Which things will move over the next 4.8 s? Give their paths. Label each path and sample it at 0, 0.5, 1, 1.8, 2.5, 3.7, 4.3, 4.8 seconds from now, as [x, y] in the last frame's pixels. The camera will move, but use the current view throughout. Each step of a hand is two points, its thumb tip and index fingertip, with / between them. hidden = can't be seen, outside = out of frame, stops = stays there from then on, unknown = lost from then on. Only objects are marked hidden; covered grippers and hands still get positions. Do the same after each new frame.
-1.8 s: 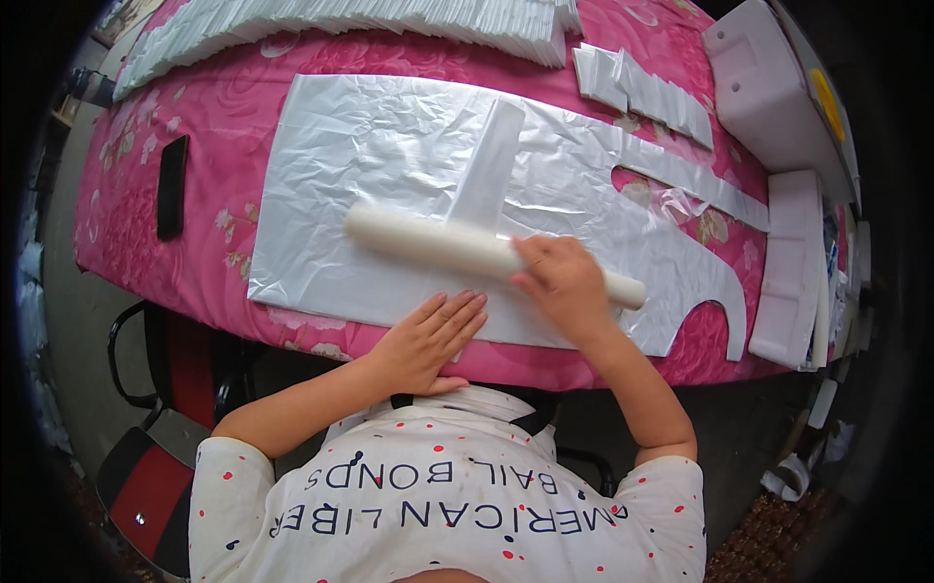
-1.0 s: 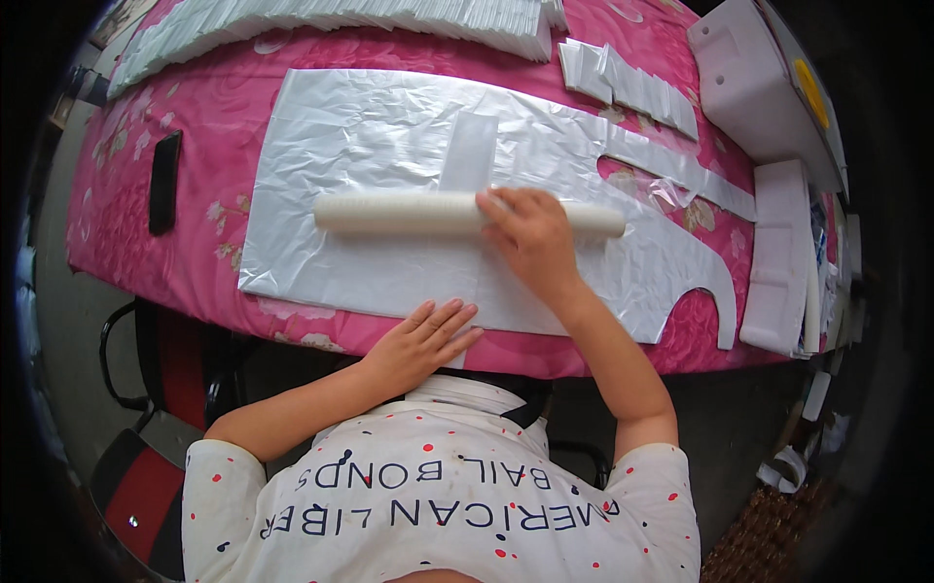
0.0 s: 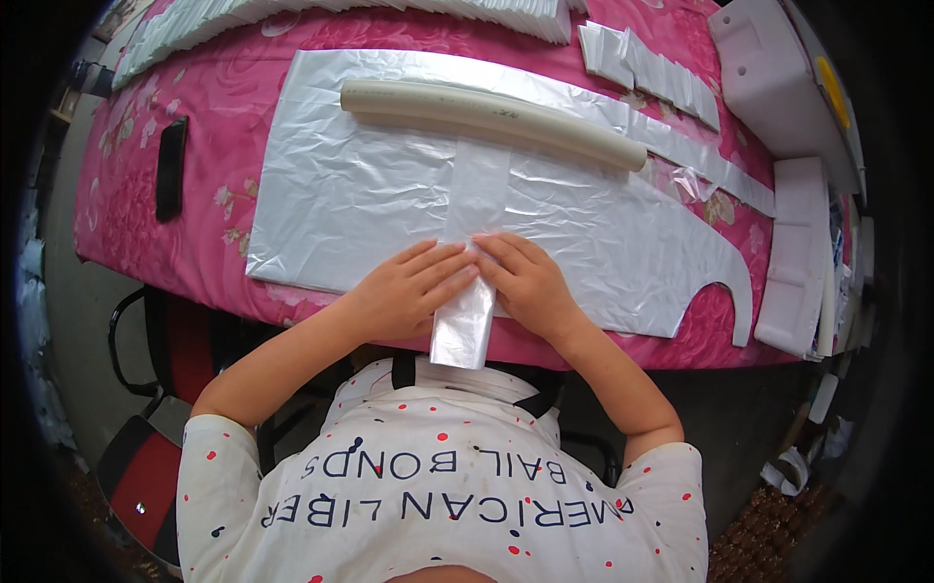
white plastic apron: [473, 245] [485, 182] [487, 175] [469, 258] [461, 206] [395, 357] [406, 321] [700, 111]
left hand: [443, 307]/[473, 270] [463, 238]/[447, 178] [475, 261]/[477, 205] [436, 286]/[461, 255] [442, 226]/[409, 168] [381, 360]/[393, 350] [401, 337]/[403, 327] [520, 147]/[526, 99]
right hand: [493, 278]/[477, 254] [502, 216]/[501, 233] [498, 214]/[520, 172] [489, 273]/[474, 257] [482, 211]/[495, 229] [405, 230]/[417, 174] [427, 319]/[427, 310] [708, 109]/[716, 112]

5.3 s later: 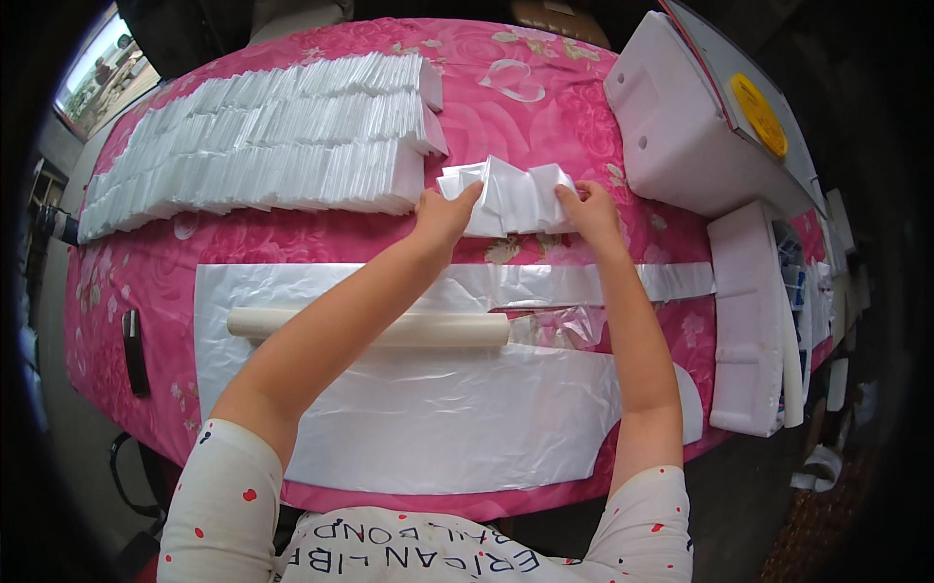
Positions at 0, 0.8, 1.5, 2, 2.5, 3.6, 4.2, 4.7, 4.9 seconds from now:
small bunch of folded white aprons: [511, 198] [475, 268] [430, 438] [418, 443] [428, 452] [445, 441] [466, 423] [520, 92] [479, 68]
left hand: [475, 187]/[450, 194] [466, 294]/[445, 239] [447, 465]/[389, 371] [442, 466]/[404, 381] [445, 462]/[411, 387] [439, 468]/[409, 397] [439, 449]/[446, 392] [532, 124]/[494, 85] [500, 100]/[443, 80]
right hand: [556, 189]/[574, 186] [466, 310]/[524, 228] [436, 449]/[452, 389] [411, 505]/[420, 414] [432, 515]/[467, 389] [461, 448]/[472, 383] [490, 422]/[490, 395] [532, 108]/[526, 87] [488, 69]/[483, 65]

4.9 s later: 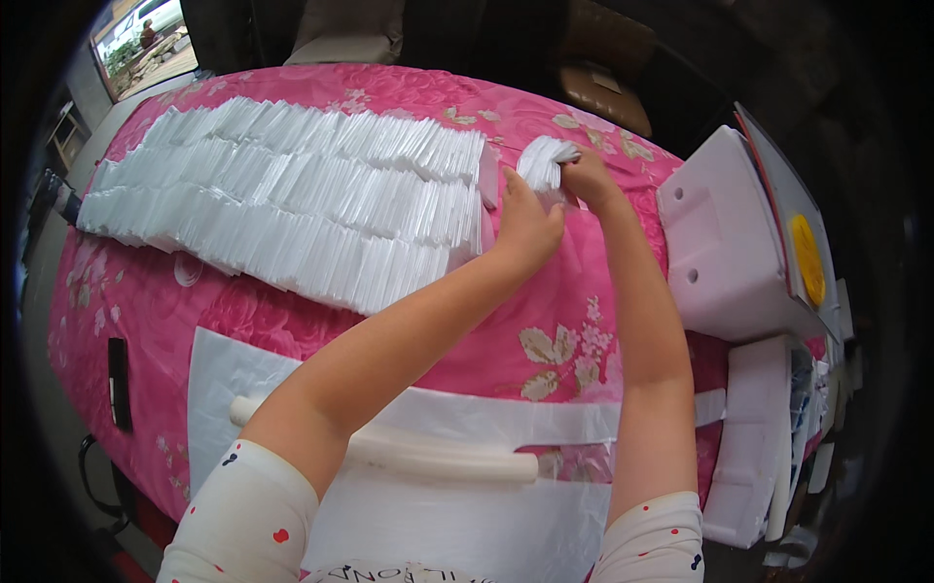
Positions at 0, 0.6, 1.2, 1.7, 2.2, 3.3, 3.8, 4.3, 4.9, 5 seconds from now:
cream plastic pipe: [379, 452] [379, 452] [379, 452] [379, 452] [379, 452] [379, 452] [379, 452] [379, 452] [383, 460] [382, 476]
small bunch of folded white aprons: [546, 166] [511, 161] [500, 172] [499, 168] [504, 170] stops
left hand: [561, 208]/[500, 168] [537, 216]/[487, 166] [473, 203]/[449, 156] [425, 240]/[407, 179] [416, 251]/[400, 187] [316, 354]/[293, 281] [315, 357]/[297, 286] [305, 365]/[284, 297] [366, 522]/[355, 480] [385, 544]/[378, 503]
right hand: [548, 162]/[542, 154] [541, 151]/[525, 150] [545, 162]/[533, 164] [486, 196]/[533, 155] [494, 208]/[542, 164] [518, 213]/[566, 174] [524, 202]/[535, 167] [526, 218]/[560, 182] [483, 509]/[493, 475] [457, 545]/[474, 513]

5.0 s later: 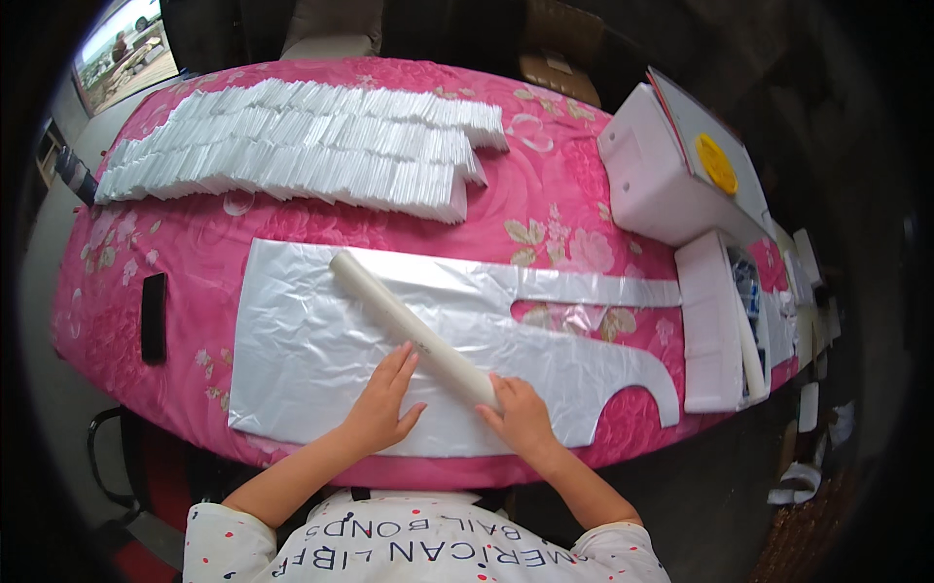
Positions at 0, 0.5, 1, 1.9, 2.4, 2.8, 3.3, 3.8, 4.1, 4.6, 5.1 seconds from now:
cream plastic pipe: [416, 335] [463, 382] [482, 391] [492, 390] stops
white plastic apron: [423, 372] [423, 372] [423, 372] [423, 372] [448, 357] [459, 365] [435, 360] [452, 343] [452, 343] [448, 347] [424, 335]
left hand: [420, 407]/[415, 353] [480, 445]/[469, 381] [492, 455]/[494, 394] [499, 440]/[500, 378] [502, 435]/[507, 377] [496, 419]/[500, 402] [265, 340]/[270, 317] [469, 404]/[474, 361] stops
right hand: [480, 410]/[490, 375] [577, 387]/[583, 359] [586, 381]/[597, 359] [553, 396]/[561, 366] [660, 390]/[663, 385] [484, 462]/[484, 448] [481, 488]/[502, 478] [486, 445]/[500, 455] [516, 286]/[495, 304] [668, 238]/[655, 211] [283, 375]/[279, 343]

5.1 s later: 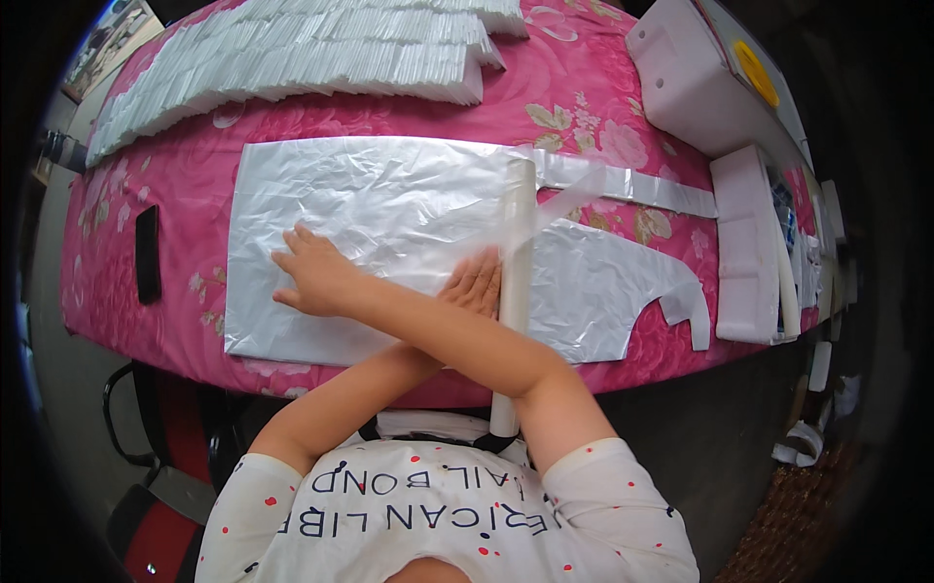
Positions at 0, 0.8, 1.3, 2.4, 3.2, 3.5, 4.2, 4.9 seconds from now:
cream plastic pipe: [515, 291] [515, 291] [485, 292] [273, 281] [384, 332] [389, 338] [361, 386] [419, 313]
white plastic apron: [438, 233] [470, 274] [443, 267] [273, 245] [400, 301] [413, 301] [477, 261] [447, 256]
left hand: [490, 307]/[496, 264] [487, 191]/[496, 186] [391, 181]/[423, 191] [285, 388]/[277, 360] [341, 403]/[369, 410] [336, 411]/[372, 422] [309, 455]/[336, 453] [384, 352]/[390, 313]
right hand: [280, 286]/[276, 251] [689, 275]/[688, 250] [472, 363]/[465, 301] [250, 236]/[286, 187] [439, 204]/[444, 195] [479, 192]/[469, 199] [553, 167]/[551, 175] [474, 162]/[477, 167]

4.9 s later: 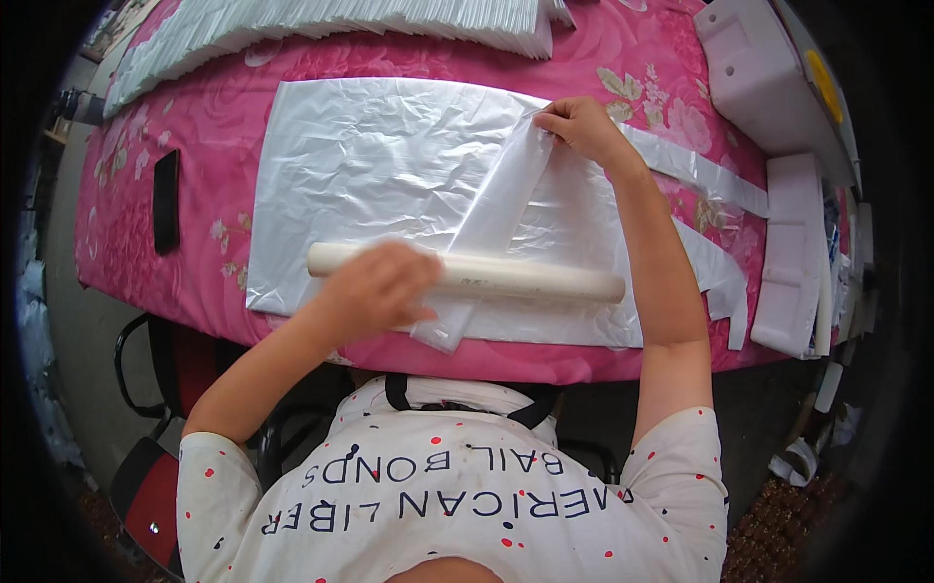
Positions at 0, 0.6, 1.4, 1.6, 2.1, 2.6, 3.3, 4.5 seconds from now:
cream plastic pipe: [467, 275] [503, 126] stops
white plastic apron: [496, 216] [490, 211] [477, 238] [477, 246] [481, 261] [494, 203] [495, 208] [476, 214]
left hand: [427, 317]/[439, 275] [469, 385]/[483, 322] [451, 375]/[470, 338] [440, 359]/[454, 342] [449, 374]/[473, 262] [479, 285]/[471, 209] [465, 244]/[484, 209] [459, 221]/[426, 170]
right hand: [538, 119]/[540, 125] [495, 289]/[492, 240] [530, 182]/[513, 148] [503, 303]/[468, 281] [500, 290]/[486, 270] [505, 230]/[506, 248] [520, 240]/[504, 207] [497, 211]/[504, 237]

